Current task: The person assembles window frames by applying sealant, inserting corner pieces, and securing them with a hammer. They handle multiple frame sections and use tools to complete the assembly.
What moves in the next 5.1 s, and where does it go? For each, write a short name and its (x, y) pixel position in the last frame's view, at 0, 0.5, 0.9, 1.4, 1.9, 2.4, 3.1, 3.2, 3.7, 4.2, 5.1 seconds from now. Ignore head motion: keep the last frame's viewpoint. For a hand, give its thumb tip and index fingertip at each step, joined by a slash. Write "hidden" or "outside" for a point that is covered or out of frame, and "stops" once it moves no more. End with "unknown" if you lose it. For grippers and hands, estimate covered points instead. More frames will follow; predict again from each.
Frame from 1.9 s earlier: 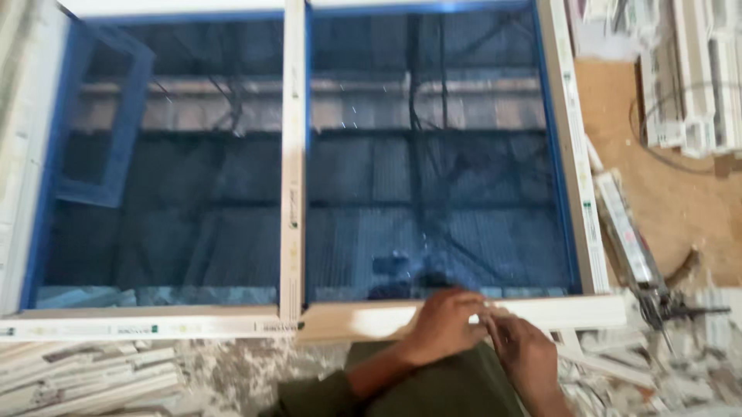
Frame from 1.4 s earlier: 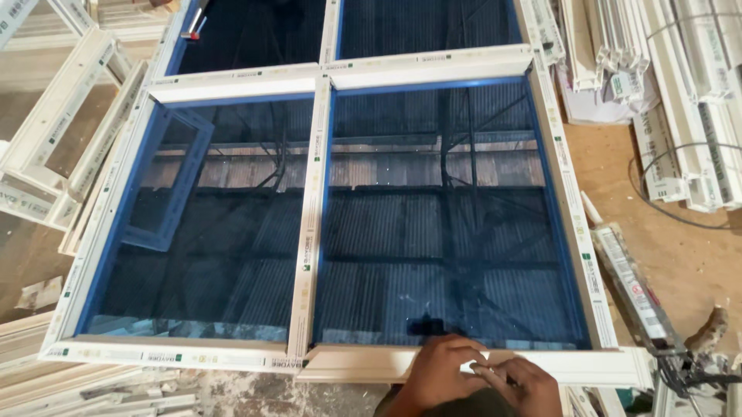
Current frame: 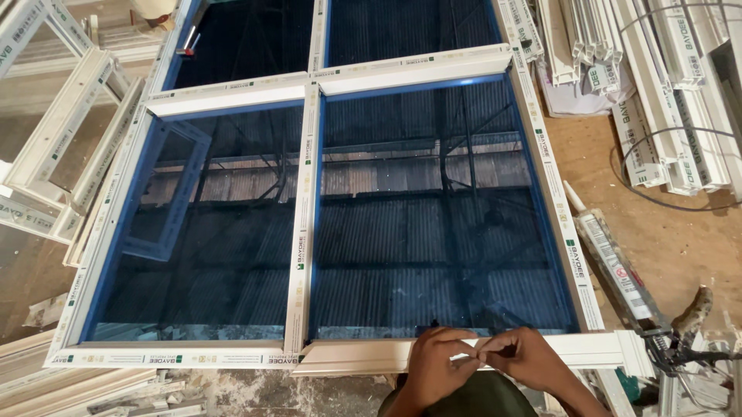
small metal blade: (466, 358) (467, 364) (469, 364) (470, 366) (478, 368) (479, 365) (479, 366) (480, 365) (480, 370) (481, 367) (454, 355)
left hand: (478, 360)/(474, 354) (485, 363)/(479, 357) (483, 363)/(480, 358) (483, 366)/(480, 358) (482, 366)/(480, 360) (482, 366)/(481, 361) (480, 369)/(478, 362) (480, 369)/(477, 362) (483, 369)/(478, 362) (484, 369)/(479, 363) (461, 356)/(460, 349)
right hand: (483, 358)/(481, 358) (485, 363)/(484, 363) (485, 363)/(487, 363) (489, 368)/(485, 364) (490, 368)/(487, 364) (491, 367)/(488, 363) (491, 370)/(487, 364) (490, 370)/(486, 363) (492, 369)/(487, 362) (490, 373)/(487, 365) (557, 331)/(553, 322)

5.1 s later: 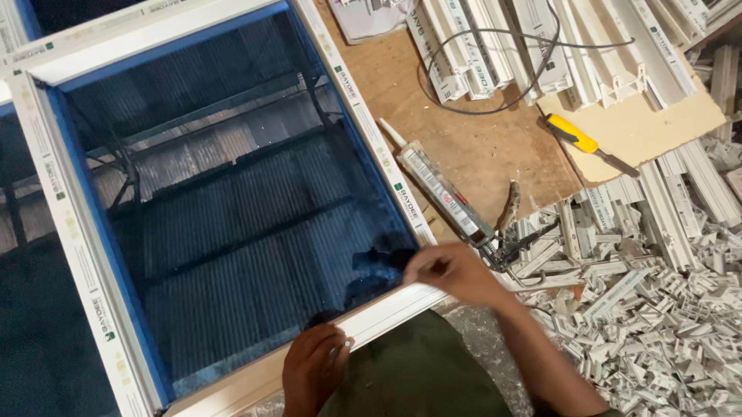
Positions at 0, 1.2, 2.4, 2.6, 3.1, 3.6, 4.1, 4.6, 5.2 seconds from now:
yellow-handled chisel: (587, 144) (586, 147) (384, 313) (384, 315) (360, 296) (342, 300) (339, 304) (325, 318) (348, 355)
small metal blade: (341, 347) (355, 346) (359, 331) stops
left hand: (348, 343)/(343, 340) (360, 341)/(355, 339) (365, 324)/(360, 319) stops
right hand: (420, 278)/(414, 272) (592, 160)/(606, 154) (418, 295)/(422, 299) (413, 298)/(419, 302) (418, 270)/(403, 264) (401, 269)/(394, 262) (400, 273)/(393, 264) (386, 300)/(382, 275) (387, 314)/(403, 279)

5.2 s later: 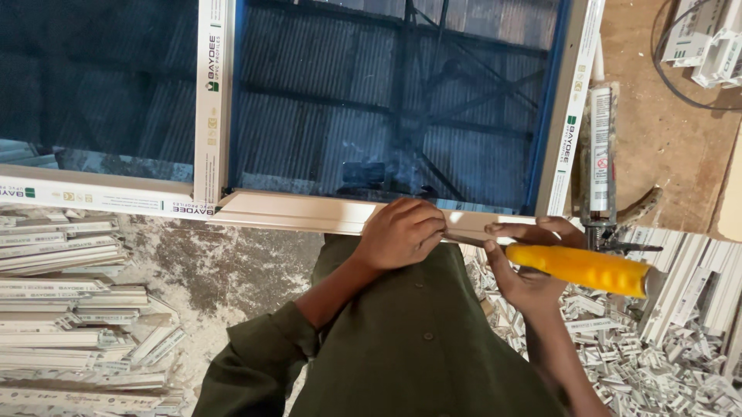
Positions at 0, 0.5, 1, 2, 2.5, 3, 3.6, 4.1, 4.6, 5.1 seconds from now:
yellow-handled chisel: (551, 259) (549, 269) (544, 266) (565, 272) (543, 241) (521, 226) (540, 222) (539, 249) (552, 259) (575, 247)
left hand: (442, 233)/(440, 227) (441, 234)/(439, 228) (440, 234)/(438, 226) (441, 234)/(436, 230) (439, 234)/(435, 230) (437, 234)/(435, 230) (438, 236)/(436, 231) (439, 231)/(441, 227) (443, 248)/(446, 243) (439, 248)/(440, 244)
right hand: (490, 240)/(542, 220) (540, 270)/(594, 247) (555, 282)/(616, 263) (610, 288)/(642, 254) (573, 254)/(610, 217) (543, 229)/(582, 195) (600, 222)/(634, 198) (567, 253)/(628, 243) (562, 236)/(593, 208) (560, 218)/(573, 195)

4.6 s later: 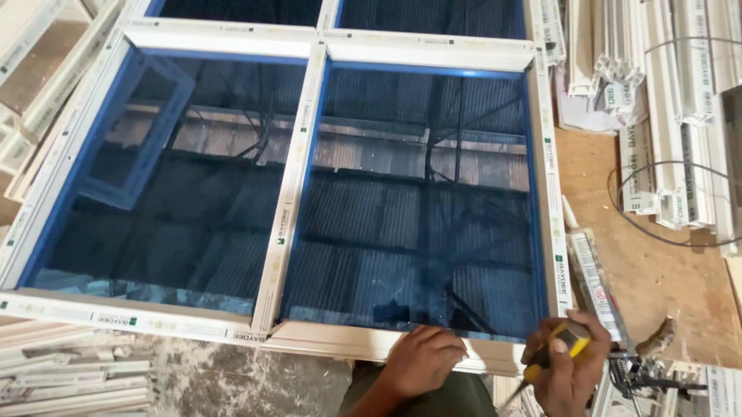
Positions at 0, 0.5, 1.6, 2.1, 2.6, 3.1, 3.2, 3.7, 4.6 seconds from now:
yellow-handled chisel: (547, 359) (569, 351) (637, 290) (641, 274) stops
small metal blade: hidden hidden (441, 360) (446, 361) (450, 358) (457, 360) (457, 359) (451, 362) (450, 352)
left hand: (459, 359)/(461, 355) (455, 360)/(455, 355) (457, 361)/(453, 358) (460, 364)/(455, 360) (455, 359)/(454, 353) (457, 359)/(455, 356) (457, 360)/(455, 356) (455, 364)/(456, 356) (453, 355)/(457, 335)
right hand: (555, 339)/(575, 313) (556, 325)/(563, 305) (594, 261)/(602, 244) (558, 287)/(565, 271) (461, 366)/(456, 351) (472, 369)/(465, 353) (472, 368)/(467, 355) (470, 371)/(465, 358) (461, 346)/(464, 338)

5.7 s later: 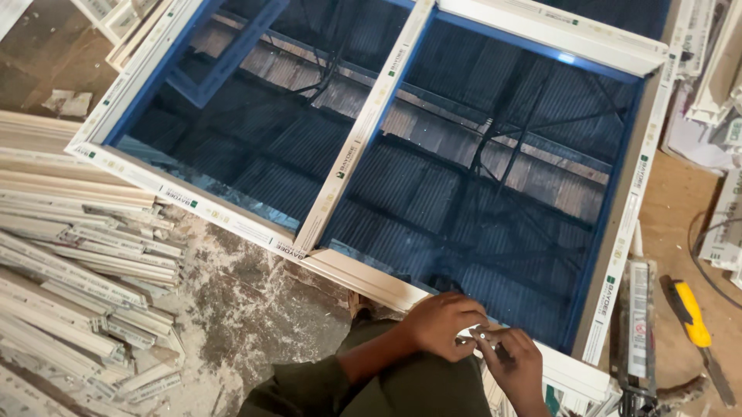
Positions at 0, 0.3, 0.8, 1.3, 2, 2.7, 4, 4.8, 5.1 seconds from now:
small metal blade: (470, 338) (472, 339) (474, 338) (471, 333) (485, 329) (490, 327) (487, 328) (480, 321) (508, 322)
left hand: (472, 345)/(482, 327) (478, 353)/(482, 327) (469, 345)/(480, 331) (485, 342)/(481, 331) (488, 330)/(493, 325) (491, 329)/(499, 322) (476, 308)/(475, 286) (464, 298)/(466, 275) (483, 290)/(480, 269)
right hand: (480, 339)/(487, 336) (481, 340)/(490, 337) (481, 339)/(491, 339) (479, 343)/(492, 343) (489, 333)/(496, 328) (495, 329)/(501, 323) (512, 317)/(516, 329) (502, 317)/(517, 326) (541, 318)/(542, 321)

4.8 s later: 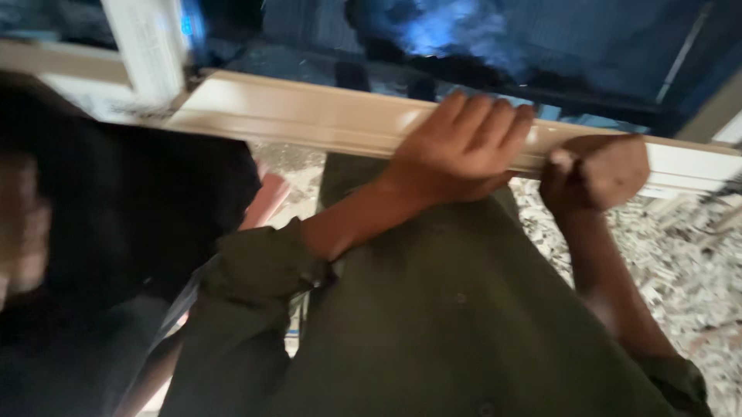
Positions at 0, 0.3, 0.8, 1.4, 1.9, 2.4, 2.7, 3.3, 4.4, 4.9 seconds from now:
small metal blade: (527, 175) (567, 154) (555, 157) (551, 156) (531, 159) hidden hidden hidden hidden hidden
left hand: (507, 147)/(517, 105) (546, 127)/(550, 87) (550, 100)/(549, 82) (535, 112)/(533, 92) (527, 162)/(538, 94) (498, 165)/(528, 90) (499, 161)/(520, 93) (474, 172)/(486, 126) unknown
right hand: (563, 155)/(581, 159) (618, 129)/(609, 120) (608, 134)/(598, 124) (600, 123)/(599, 136) (578, 127)/(586, 137) (582, 133)/(582, 133) (562, 122)/(563, 106) (534, 144)/(534, 136) unknown

